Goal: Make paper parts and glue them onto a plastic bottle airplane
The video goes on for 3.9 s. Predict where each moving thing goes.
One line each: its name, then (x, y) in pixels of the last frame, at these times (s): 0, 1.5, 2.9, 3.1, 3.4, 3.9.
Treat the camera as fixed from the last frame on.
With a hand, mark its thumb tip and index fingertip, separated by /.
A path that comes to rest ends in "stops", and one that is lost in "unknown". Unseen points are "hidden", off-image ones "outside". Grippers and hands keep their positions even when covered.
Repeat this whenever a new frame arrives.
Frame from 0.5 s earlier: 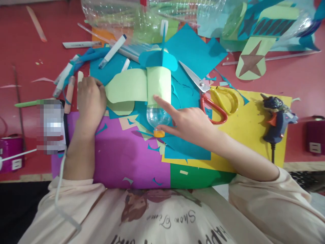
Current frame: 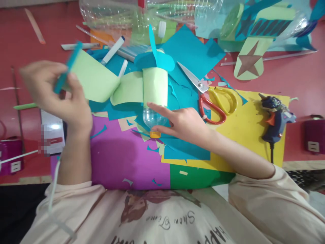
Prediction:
plastic bottle airplane with paper parts: (155, 87) (132, 66) (135, 70) stops
light green paper wing with blue edge: (91, 77) hidden (163, 133) (163, 134) (159, 134) (162, 132)
dark blue hot glue gun: (275, 117) (275, 117) (275, 117) (275, 117) (273, 112) (218, 124)
left hand: (72, 76)/(64, 74) (136, 121)/(138, 107) (162, 121)/(151, 133) (162, 122)/(150, 133) (160, 122)/(155, 132) (163, 122)/(168, 121)

